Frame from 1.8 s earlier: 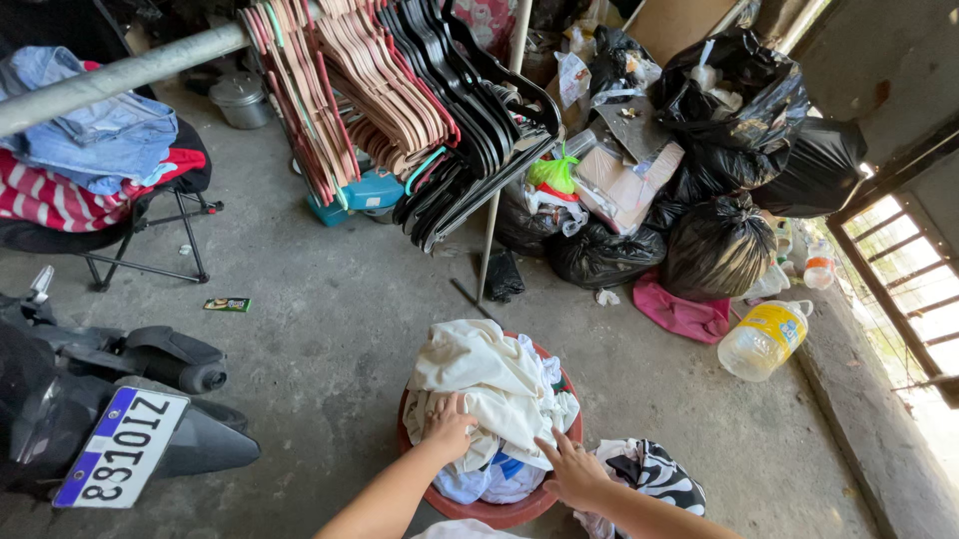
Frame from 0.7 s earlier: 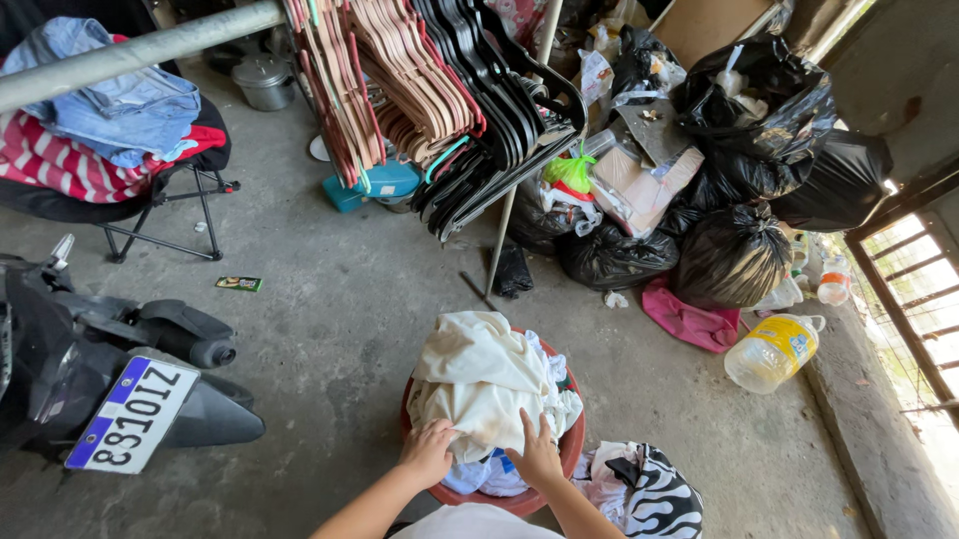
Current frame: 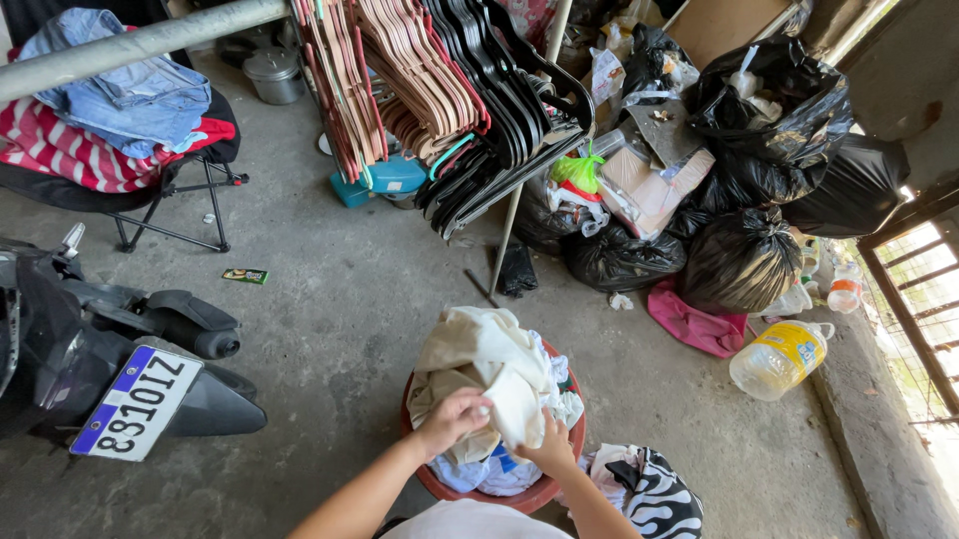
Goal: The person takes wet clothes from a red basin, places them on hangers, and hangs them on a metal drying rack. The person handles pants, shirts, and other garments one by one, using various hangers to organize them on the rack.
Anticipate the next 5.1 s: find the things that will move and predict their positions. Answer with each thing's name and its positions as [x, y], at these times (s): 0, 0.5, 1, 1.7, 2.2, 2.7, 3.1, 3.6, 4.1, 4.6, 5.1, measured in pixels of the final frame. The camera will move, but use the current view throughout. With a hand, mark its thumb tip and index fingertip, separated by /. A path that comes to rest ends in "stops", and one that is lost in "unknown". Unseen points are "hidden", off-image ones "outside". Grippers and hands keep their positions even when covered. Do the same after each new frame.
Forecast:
cream pants: [479, 377] [490, 389] [467, 374] [479, 370] [479, 379] [485, 385] [471, 384] [466, 385] [395, 427] outside outside
black plastic hanger: hidden hidden hidden [552, 118] [608, 109] [555, 180] [504, 311] [582, 241] [519, 271] [209, 477] outside
left hand: [487, 415]/[494, 408] [434, 365]/[440, 361] [508, 402]/[483, 350] [442, 362]/[442, 362] [444, 352]/[447, 357] [471, 402]/[439, 335] [468, 371]/[449, 323] [376, 340]/[380, 335] [344, 406]/[343, 376] outside outside
right hand: [511, 447]/[545, 400] [554, 365]/[555, 357] [486, 344]/[492, 322] [499, 189]/[508, 197] [563, 226]/[583, 209] [557, 279]/[565, 266] [491, 409]/[521, 395] [538, 346]/[560, 340] [437, 378]/[463, 371] [253, 537]/outside outside

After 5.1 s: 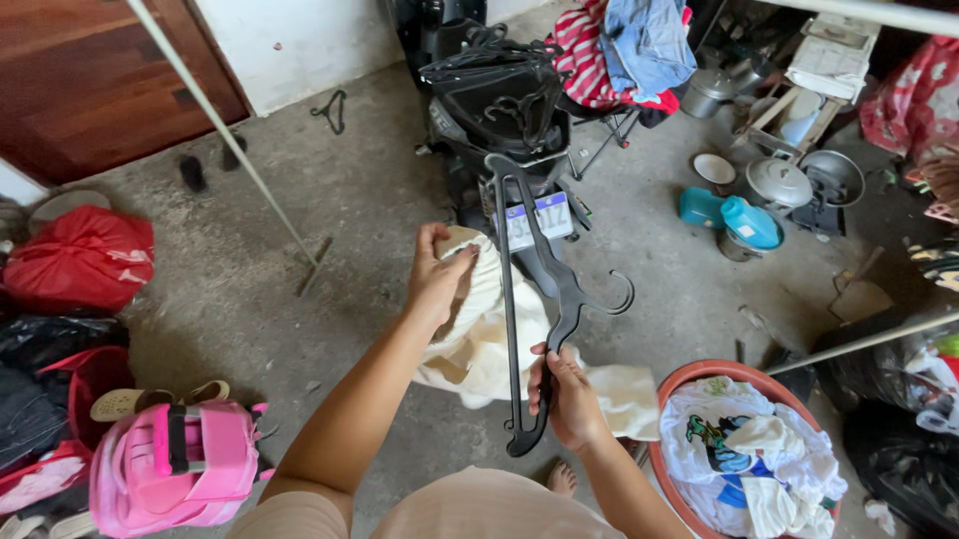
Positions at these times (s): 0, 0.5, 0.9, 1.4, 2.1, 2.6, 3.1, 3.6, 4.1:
cream pants: [482, 337] [439, 351] [412, 330] [415, 350] [554, 337] [614, 377] [591, 384] [525, 311] [431, 264]
black plastic hanger: [551, 299] [546, 209] [423, 277] [394, 275] [605, 288] [702, 324] [680, 304] [562, 213] [377, 143]
left hand: [475, 247]/[450, 234] [470, 233]/[452, 229] [418, 246]/[390, 250] [313, 255]/[302, 241] [536, 317]/[528, 298] [615, 319]/[618, 293] [557, 274]/[582, 260] [476, 222]/[495, 200] [404, 203]/[369, 149]
right hand: [554, 354]/[536, 354] [499, 269]/[493, 261] [452, 304]/[446, 298] [504, 257]/[511, 252] [635, 302]/[635, 288] [698, 351]/[702, 336] [754, 341]/[744, 330] [606, 324]/[590, 289] [496, 212]/[505, 182]

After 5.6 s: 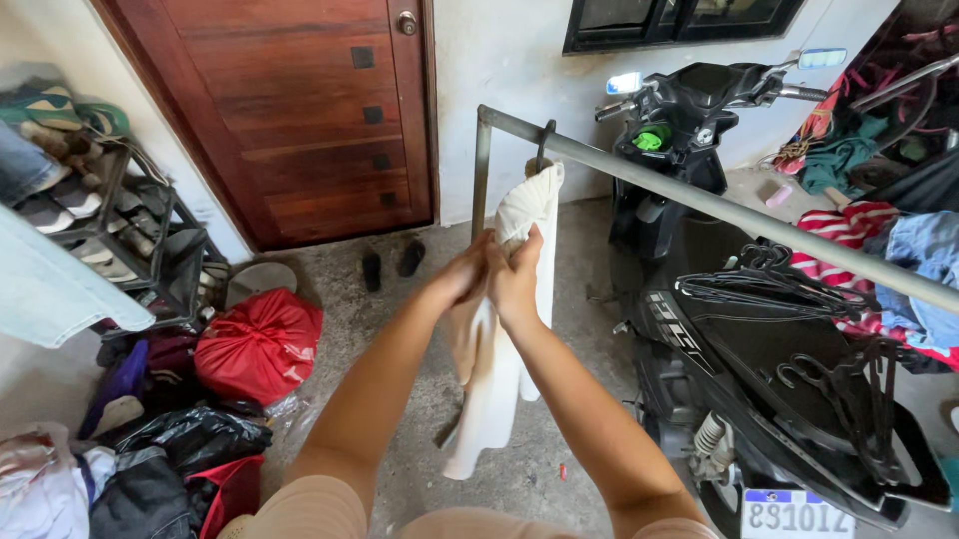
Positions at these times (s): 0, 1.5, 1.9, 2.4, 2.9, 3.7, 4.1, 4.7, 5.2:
cream pants: [498, 337] [499, 295] [472, 268] [481, 466] stops
left hand: [493, 242]/[508, 232] [448, 345]/[435, 311] [455, 414]/[431, 399] outside outside outside outside outside outside
right hand: [492, 244]/[529, 218] [481, 400]/[497, 364] [563, 443]/[587, 412] outside outside outside outside outside outside

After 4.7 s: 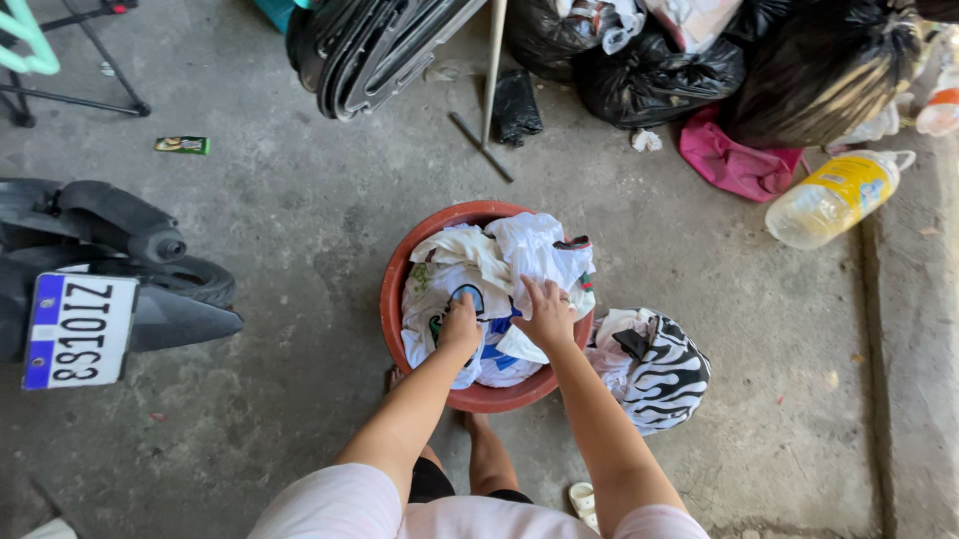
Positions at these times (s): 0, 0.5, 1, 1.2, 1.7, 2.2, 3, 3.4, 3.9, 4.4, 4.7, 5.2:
white T-shirt with blue cartoon print: [453, 322] [442, 355] [485, 319] [512, 316] [497, 340] [444, 391] [430, 392] [367, 450] [181, 450] outside outside outside
left hand: [478, 322]/[467, 301] [426, 349]/[443, 323] [410, 302]/[409, 276] [421, 329]/[413, 311] [468, 335]/[466, 303] [441, 338]/[445, 325] [402, 369]/[391, 370] [313, 430]/[337, 416] [174, 501]/[186, 460] [52, 525]/[37, 491] outside/[23, 520] outside/[59, 497]
right hand: [517, 323]/[527, 279] [510, 309]/[525, 282] [573, 310]/[586, 284] [614, 319]/[629, 294] [579, 324]/[553, 288] [547, 316]/[553, 282] [480, 367]/[518, 359] [448, 370]/[425, 343] [382, 432]/[334, 394] [300, 452]/[273, 404] [320, 411]/[311, 393] [341, 470]/[318, 424]

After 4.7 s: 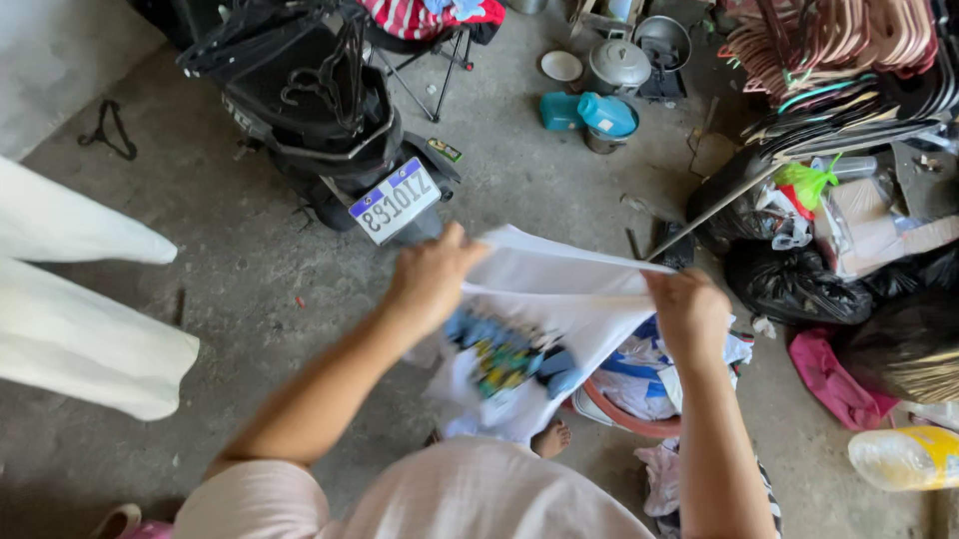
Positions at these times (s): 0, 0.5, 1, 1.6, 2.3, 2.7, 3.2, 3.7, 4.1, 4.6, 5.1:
white T-shirt with blue cartoon print: [521, 332] [568, 301] [587, 330] [667, 258] [655, 267] [654, 271] [674, 274] [634, 278] [606, 275] [528, 324] [369, 375]
black plastic hanger: hidden hidden hidden [957, 92] outside outside outside [711, 284] [677, 280] [587, 257] [344, 285]
left hand: [459, 275]/[488, 253] [502, 311]/[528, 249] [531, 279]/[561, 243] [672, 249]/[690, 206] [645, 230]/[674, 201] [647, 230]/[673, 204] [673, 225]/[696, 204] [624, 217]/[650, 193] [599, 234]/[628, 205] [524, 265]/[513, 254] [285, 331]/[264, 333]
right hand: [644, 298]/[639, 287] [614, 349]/[620, 311] [675, 352]/[676, 294] [793, 168]/[792, 163] [829, 161]/[840, 177] [879, 201]/[907, 201] [895, 220]/[924, 215] [740, 346]/[730, 352] [735, 323]/[743, 330] [670, 237]/[609, 275] [451, 312]/[445, 303]

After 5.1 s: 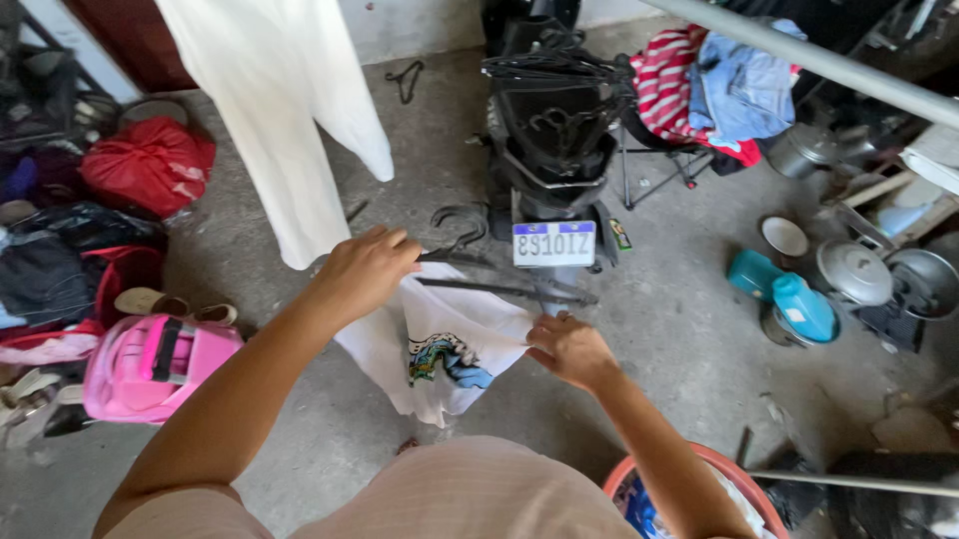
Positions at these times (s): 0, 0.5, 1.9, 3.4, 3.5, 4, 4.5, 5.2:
white T-shirt with blue cartoon print: [442, 344] [375, 266] [366, 166] [318, 98] [312, 85] [265, 62] [269, 31] [269, 31]
black plastic hanger: [477, 269] [379, 200] [361, 60] outside outside outside outside outside
left hand: [419, 268]/[407, 259] [329, 209]/[336, 205] [339, 92]/[342, 74] outside outside outside [402, 134]/[410, 120] [496, 213]/[510, 201]
right hand: [532, 353]/[533, 342] [486, 280]/[465, 266] [435, 117]/[445, 102] outside outside outside [456, 121]/[477, 107] [563, 212]/[585, 198]

